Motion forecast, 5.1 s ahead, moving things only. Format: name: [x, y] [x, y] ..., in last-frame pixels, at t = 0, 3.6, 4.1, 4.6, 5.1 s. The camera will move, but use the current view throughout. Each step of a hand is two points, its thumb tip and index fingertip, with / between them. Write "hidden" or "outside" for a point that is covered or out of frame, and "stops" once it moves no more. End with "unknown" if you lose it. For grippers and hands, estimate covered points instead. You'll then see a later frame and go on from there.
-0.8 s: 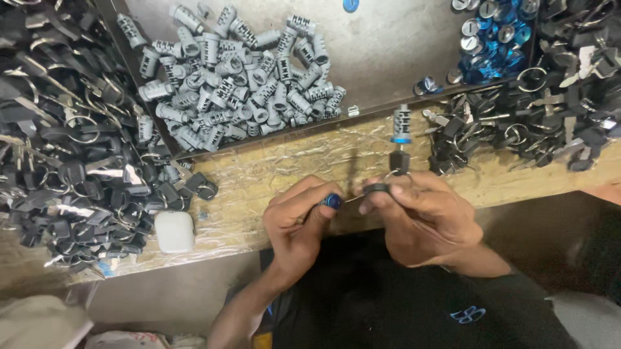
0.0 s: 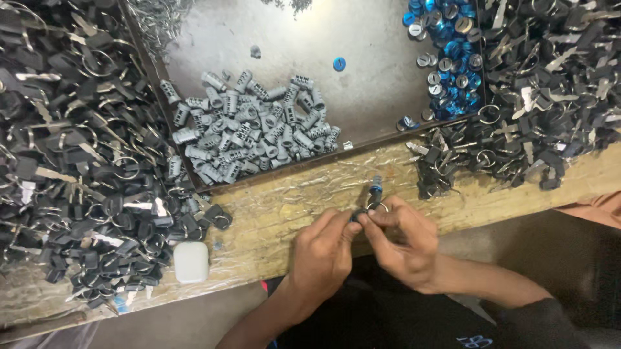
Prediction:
bunch of black-headed keys on a ring: hidden hidden [376, 194] [348, 189] [348, 189]
left hand: [356, 225]/[355, 215] [486, 194]/[494, 143] [379, 207]/[361, 194] [334, 215]/[314, 200] [350, 187]/[354, 172]
right hand: [358, 217]/[371, 220] outside [437, 151]/[434, 143] outside [384, 123]/[369, 108]

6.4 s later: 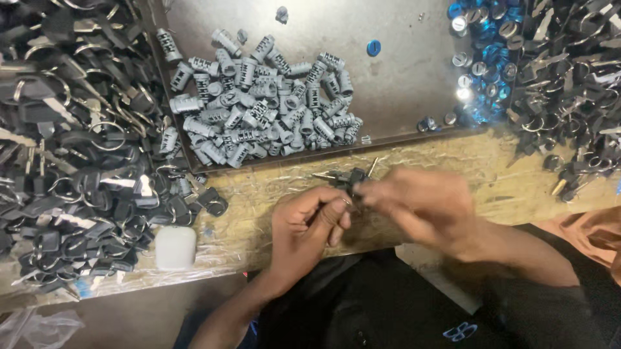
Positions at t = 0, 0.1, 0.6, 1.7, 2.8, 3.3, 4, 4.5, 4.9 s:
left hand: [343, 205]/[348, 209] [327, 197]/[332, 197] [310, 203]/[314, 200] [312, 195]/[316, 201] [331, 202]/[332, 202] [323, 205]/[323, 203] [352, 212]/[360, 209] [347, 217]/[355, 216] [337, 210]/[341, 206]
right hand: [375, 185]/[368, 176] [386, 108]/[376, 99] [347, 2]/outside [378, 69]/[375, 63] [403, 94]/[391, 86] outside [374, 217]/[385, 217] [367, 219]/[375, 222] [368, 221]/[357, 200]

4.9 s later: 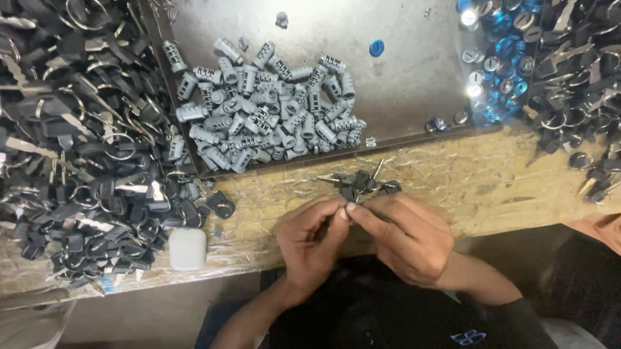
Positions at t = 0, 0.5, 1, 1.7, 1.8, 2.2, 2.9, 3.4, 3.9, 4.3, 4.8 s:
bunch of black-headed keys on a ring: [361, 184] [361, 184] [361, 184] [361, 184] [361, 184] [361, 184] [361, 184] [361, 184] [361, 184] [361, 184] [353, 198]
grey slotted lock cylinder: [333, 64] [333, 64] [367, 194] [374, 220] [378, 224] [373, 215] [324, 200] [324, 195] [371, 224] [342, 217] [307, 208]
round blue lock cap: [376, 47] [376, 47] [376, 47] [376, 47] [376, 47] [376, 47] [381, 49] [418, 73] [378, 220] [346, 213] [310, 206]
left hand: [344, 211]/[348, 207] [342, 206]/[344, 204] [340, 197]/[353, 204] [362, 218]/[357, 221] [366, 220]/[359, 224] [366, 214]/[357, 210] [321, 195]/[321, 192] [321, 188]/[321, 183] [362, 224]/[362, 221] [361, 255]/[364, 243] [309, 210]/[311, 200]
right hand: [376, 223]/[363, 202] [355, 83]/[351, 62] [374, 185]/[373, 167] [381, 223]/[386, 209] [384, 225]/[388, 211] [376, 223]/[381, 204] [398, 64]/[386, 38] [421, 90]/[435, 70] [387, 220]/[389, 206] [354, 262]/[369, 248] [366, 194]/[367, 173]

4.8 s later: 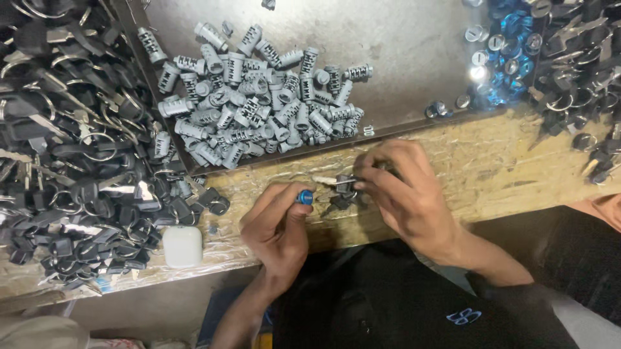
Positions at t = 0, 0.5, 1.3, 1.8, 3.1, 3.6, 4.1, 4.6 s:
bunch of black-headed keys on a ring: [349, 188] [413, 215] [379, 159] stops
grey slotted lock cylinder: [303, 200] [355, 211] [337, 182] stops
round blue lock cap: [306, 197] [355, 203] [350, 187] [347, 177] stops
left hand: [305, 201]/[306, 190] [352, 205]/[356, 191] [356, 195]/[355, 171] [355, 207]/[362, 198] [352, 199]/[356, 196] [360, 200]/[365, 199] [357, 190]/[360, 189] [337, 184]/[338, 182]
right hand: [363, 182]/[364, 162] [397, 210]/[400, 202] [438, 37]/[446, 28] [378, 198]/[373, 191] [377, 195]/[369, 194] [383, 188]/[370, 189] [376, 184]/[368, 184] outside

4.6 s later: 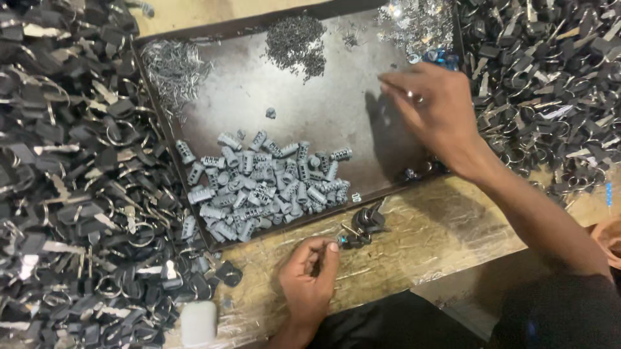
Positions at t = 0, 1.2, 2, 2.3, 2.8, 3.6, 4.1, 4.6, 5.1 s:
grey slotted lock cylinder: [340, 154] [340, 154] [340, 154] [340, 154] [340, 154] [365, 221] [379, 258] [371, 255] [368, 255]
left hand: [334, 247]/[335, 245] [327, 234]/[326, 231] [359, 254]/[366, 248] [359, 258]/[368, 251] [352, 253]/[356, 251] [335, 243]/[344, 245] [361, 254]/[368, 264] [357, 255]/[360, 257] [358, 253]/[353, 256]
right hand: [388, 92]/[384, 79] [379, 82]/[375, 71] [371, 263]/[382, 259] [375, 260]/[387, 260] [377, 256]/[373, 238] [384, 152]/[368, 130] [385, 255]/[383, 243] [377, 257]/[371, 241] [382, 255]/[369, 241]

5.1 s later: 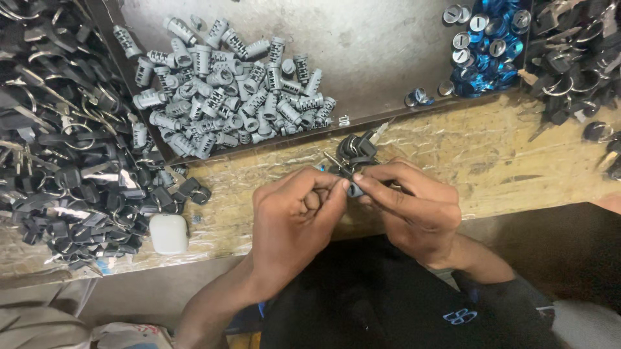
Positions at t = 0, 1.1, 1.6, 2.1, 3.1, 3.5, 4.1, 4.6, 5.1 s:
bunch of black-headed keys on a ring: [354, 154] [354, 154] [354, 154] [354, 154] [373, 208] [401, 187] [389, 147] stops
grey slotted lock cylinder: [354, 189] [305, 186] [358, 220] [337, 230] [323, 202] [342, 193] hidden hidden hidden
round blue lock cap: hidden [410, 40] [362, 211] [341, 226] [328, 198] [346, 190] hidden hidden hidden
left hand: [344, 185]/[337, 187] [302, 187]/[303, 177] [358, 215]/[353, 212] [349, 219]/[356, 209] [328, 198]/[331, 187] [329, 195]/[341, 175] [335, 184]/[329, 168] [348, 202]/[357, 188] [321, 178]/[323, 166]
right hand: [374, 190]/[357, 173] [416, 45]/[428, 36] [369, 219]/[368, 205] [350, 225]/[353, 220] [367, 216]/[368, 203] [366, 196]/[357, 183] outside [372, 204]/[363, 199] [328, 25]/[311, 9]

